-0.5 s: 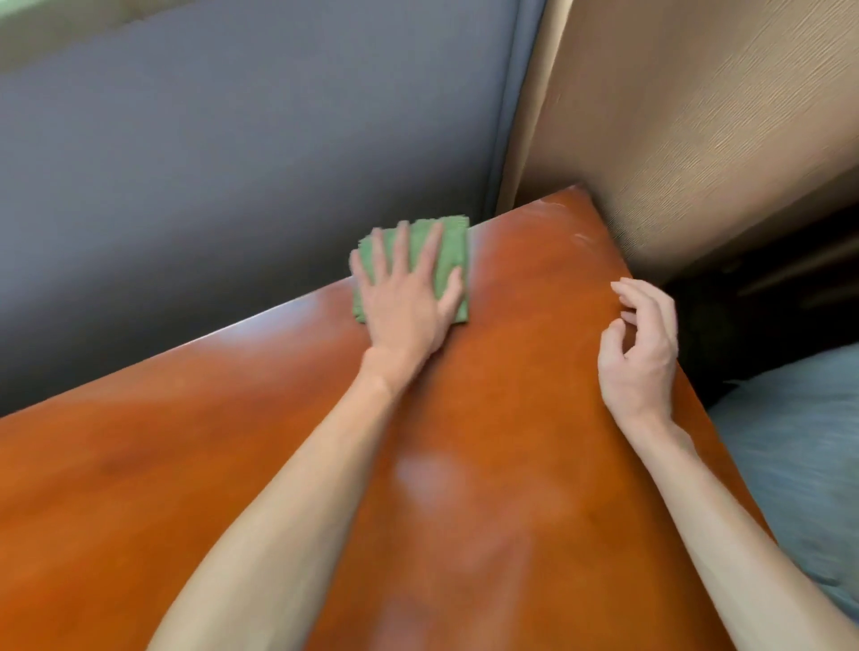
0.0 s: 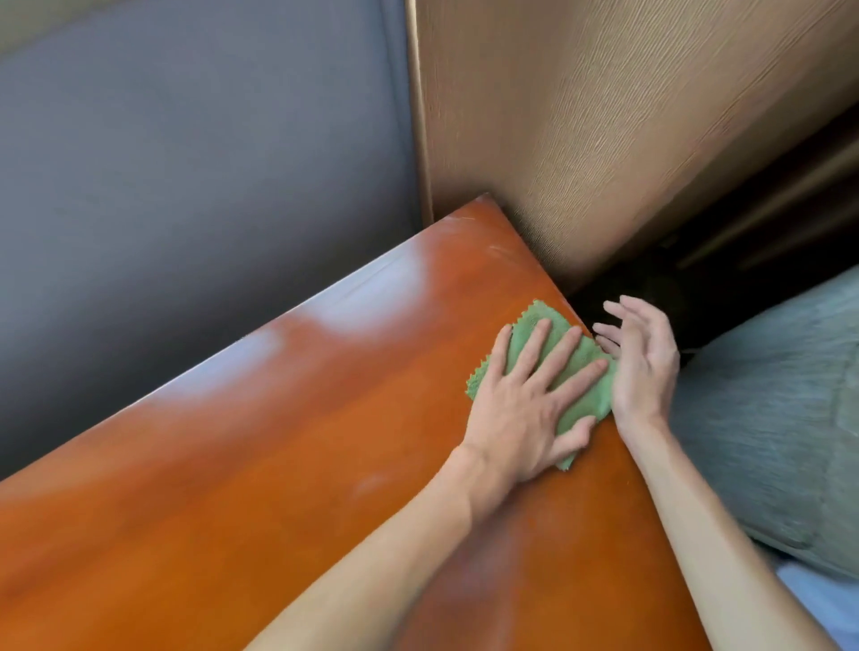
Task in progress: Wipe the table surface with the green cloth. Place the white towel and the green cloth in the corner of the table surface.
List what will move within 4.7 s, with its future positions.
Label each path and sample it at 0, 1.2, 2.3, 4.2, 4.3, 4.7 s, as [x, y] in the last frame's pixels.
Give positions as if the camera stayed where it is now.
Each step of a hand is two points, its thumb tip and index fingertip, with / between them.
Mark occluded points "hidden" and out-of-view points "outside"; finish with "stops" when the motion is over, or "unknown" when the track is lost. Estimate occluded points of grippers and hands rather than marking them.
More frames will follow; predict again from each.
green cloth: [544, 380] [506, 377] outside outside outside outside
left hand: [586, 418]/[593, 361] [550, 399]/[534, 341] outside outside outside outside
right hand: [632, 319]/[622, 298] [588, 319]/[592, 290] outside unknown

